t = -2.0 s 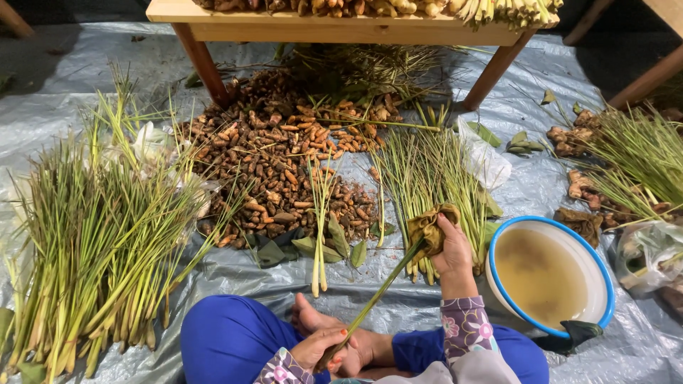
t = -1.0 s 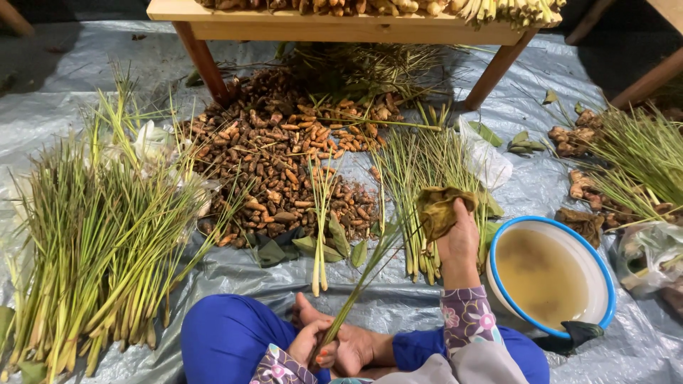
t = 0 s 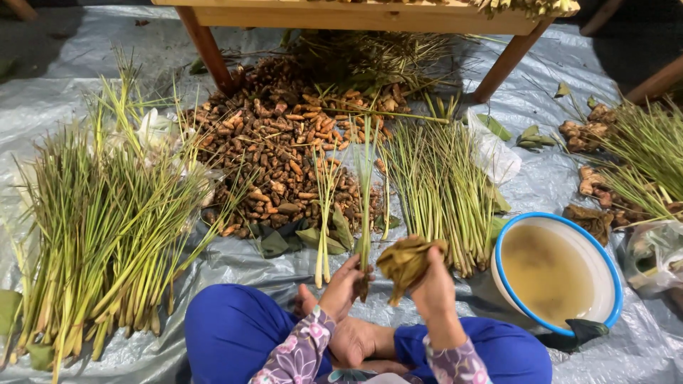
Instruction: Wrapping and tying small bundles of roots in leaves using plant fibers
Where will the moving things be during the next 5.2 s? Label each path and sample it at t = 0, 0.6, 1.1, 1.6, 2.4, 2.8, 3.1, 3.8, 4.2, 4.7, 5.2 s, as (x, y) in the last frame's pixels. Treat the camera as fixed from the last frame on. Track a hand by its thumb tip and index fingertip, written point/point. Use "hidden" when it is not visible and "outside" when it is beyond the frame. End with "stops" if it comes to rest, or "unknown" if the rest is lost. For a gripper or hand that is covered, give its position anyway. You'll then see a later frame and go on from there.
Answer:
green lemongrass stalk: (365, 213) (376, 215) (375, 214) (372, 209) (400, 221) (409, 215) (408, 214) (416, 224) (416, 224) (408, 221) (412, 229)
crumpled yellow-brown leaf-like rag: (406, 262) (394, 283) (390, 284) (389, 266) (390, 287) (389, 278) (387, 273) (385, 274) stops
left hand: (360, 271)/(362, 254) (382, 267)/(378, 250) (382, 266)/(379, 250) (380, 273)/(381, 252) (384, 271)/(383, 255) (392, 283)/(389, 273) (390, 281)/(394, 270) (392, 293)/(390, 284) (394, 298)/(394, 292) (385, 288)/(390, 280) (389, 300)/(389, 295)
right hand: (432, 248)/(409, 238) (403, 275)/(400, 266) (399, 285)/(404, 267) (390, 279)/(417, 258) (389, 276)/(381, 272) (402, 270)/(394, 282) (399, 274)/(388, 267) (398, 266)/(397, 267) (403, 261)/(399, 262) (388, 275)/(387, 273) (394, 267)/(393, 263)

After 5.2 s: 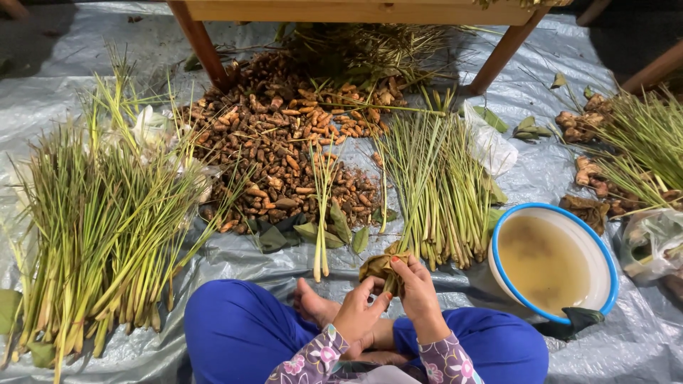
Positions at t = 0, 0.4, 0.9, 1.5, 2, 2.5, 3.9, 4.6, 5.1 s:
green lemongrass stalk: (411, 222) (410, 226) (408, 228) (405, 230) (404, 238) (403, 239) (401, 243) (400, 253) (399, 254)
left hand: (389, 293)/(389, 288) (386, 298)/(387, 293) (383, 302)/(382, 298) (387, 292)/(390, 292) (382, 306)/(385, 306) (380, 303)/(381, 309) (381, 299)/(383, 302) (381, 306)/(381, 312) (382, 305)/(386, 310)
right hand: (393, 260)/(392, 256) (395, 258)/(396, 256) (394, 256)/(394, 256) (389, 258)/(392, 260) (392, 254)/(393, 257) (392, 255)/(393, 257) (393, 256)/(392, 252) (405, 248)/(400, 246) (404, 249)/(407, 249)

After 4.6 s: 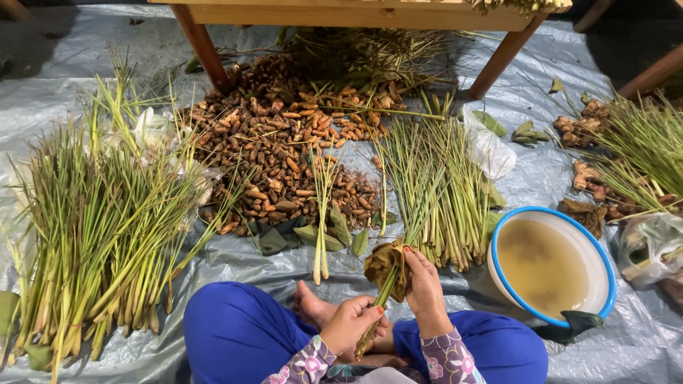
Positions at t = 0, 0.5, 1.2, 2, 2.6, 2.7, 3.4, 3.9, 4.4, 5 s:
green lemongrass stalk: (401, 256) (400, 257) (401, 258) (401, 261) (399, 265) (399, 265) (393, 271) (390, 272) (383, 278) (380, 277)
crumpled yellow-brown leaf-like rag: (386, 268) (384, 264) (390, 262) (395, 259) (396, 258) (397, 258) (401, 256) (407, 251) (417, 243) (418, 238)
left hand: (383, 309)/(382, 315) (383, 308)/(387, 313) (383, 309)/(387, 311) (378, 316)/(378, 319) (378, 301)/(385, 306) (378, 304)/(383, 310) (368, 310)/(372, 317) (363, 316)/(363, 324) (356, 319)/(354, 331) (352, 319)/(357, 326)
right hand: (406, 251)/(401, 249) (405, 252)/(408, 252) (411, 250)/(412, 249) (416, 245)/(417, 245) (416, 246)/(417, 245) (416, 246)/(418, 246) (420, 242)/(421, 241) (426, 238)/(428, 238) (437, 229)/(437, 227) (436, 222)/(439, 222)

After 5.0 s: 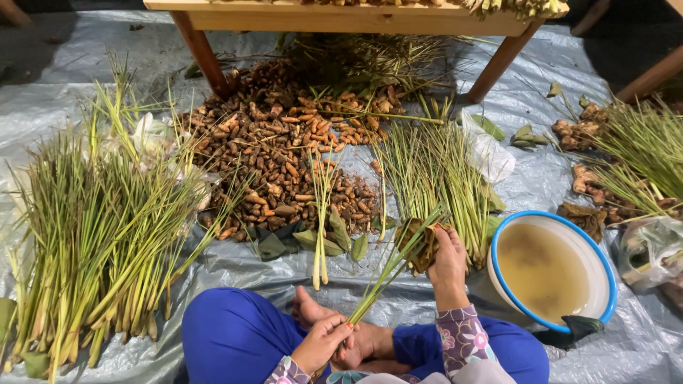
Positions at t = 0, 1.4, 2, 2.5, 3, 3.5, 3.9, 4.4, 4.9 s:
green lemongrass stalk: (380, 283) (358, 274) (390, 249) (400, 248) (403, 252) (401, 267) (396, 273) (392, 277) (390, 280)
crumpled yellow-brown leaf-like rag: (417, 243) (438, 230) (385, 271) (379, 274) (387, 270) (396, 263) (396, 261) (399, 257) (408, 245)
left hand: (352, 324)/(357, 332) (346, 308)/(351, 311) (377, 285)/(377, 290) (383, 296)/(387, 292) (382, 301)/(385, 298) (378, 310)/(381, 308) (373, 314)/(374, 313) (370, 318)/(370, 318) (363, 323)/(365, 323)
right hand: (435, 227)/(438, 226) (460, 226)/(452, 217) (394, 270)/(398, 262) (389, 268)/(389, 266) (394, 261)/(391, 262) (402, 256)/(400, 256) (403, 253)/(400, 254) (405, 249)/(402, 250) (414, 238)/(414, 237)

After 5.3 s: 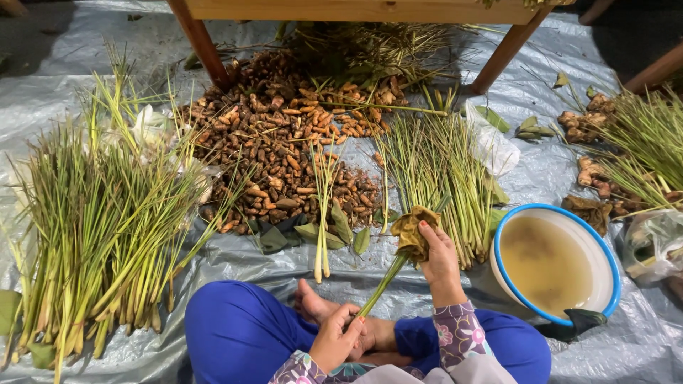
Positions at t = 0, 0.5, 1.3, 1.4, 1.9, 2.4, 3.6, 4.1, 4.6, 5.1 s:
green lemongrass stalk: (391, 274) (389, 276) (384, 280) (385, 280) (382, 285) (371, 289) (399, 240) (415, 226) (403, 211) (412, 212)
crumpled yellow-brown leaf-like rag: (414, 233) (417, 229) (423, 223) (424, 222) (428, 222) (447, 215) (382, 255) (403, 236) (388, 271) (406, 245)
left hand: (362, 319)/(363, 320) (360, 320)/(362, 320) (354, 324)/(355, 324) (354, 325)/(355, 325) (354, 332)/(350, 325) (342, 333)/(338, 330) (383, 282)/(394, 269) (385, 299)/(388, 289) (381, 281)/(387, 273) (398, 301)/(404, 283)
right hand: (421, 225)/(421, 224) (423, 222)/(423, 219) (429, 216)/(428, 215) (430, 215)/(430, 215) (435, 214)/(433, 212) (453, 212)/(456, 207) (390, 260)/(383, 257) (409, 243)/(389, 243) (388, 282)/(380, 275) (406, 247)/(388, 247)

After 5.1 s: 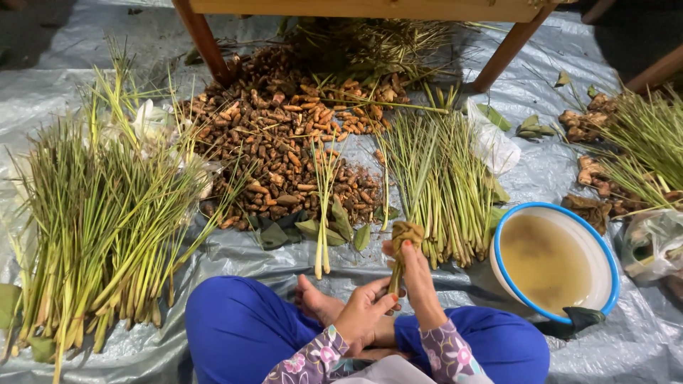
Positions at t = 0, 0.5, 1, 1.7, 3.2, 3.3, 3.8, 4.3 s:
green lemongrass stalk: (412, 208) (392, 200) (410, 201) (414, 209) (421, 212) (417, 212) (410, 204) (404, 200)
crumpled yellow-brown leaf-like rag: (406, 241) (398, 256) (387, 260) (409, 231) (415, 238) (419, 241) (385, 272) (391, 259)
left hand: (397, 296)/(403, 278) (385, 276)/(385, 261) (380, 280)/(380, 270) (384, 287)/(382, 278) (385, 290)/(391, 278) (382, 285)/(387, 274) stops
right hand: (406, 242)/(388, 243) (407, 257)/(385, 265) (383, 262)/(385, 246) (412, 233)/(399, 229) (417, 237)/(397, 234) (423, 239)/(400, 232) (379, 272)/(375, 263) (390, 258)/(398, 240)

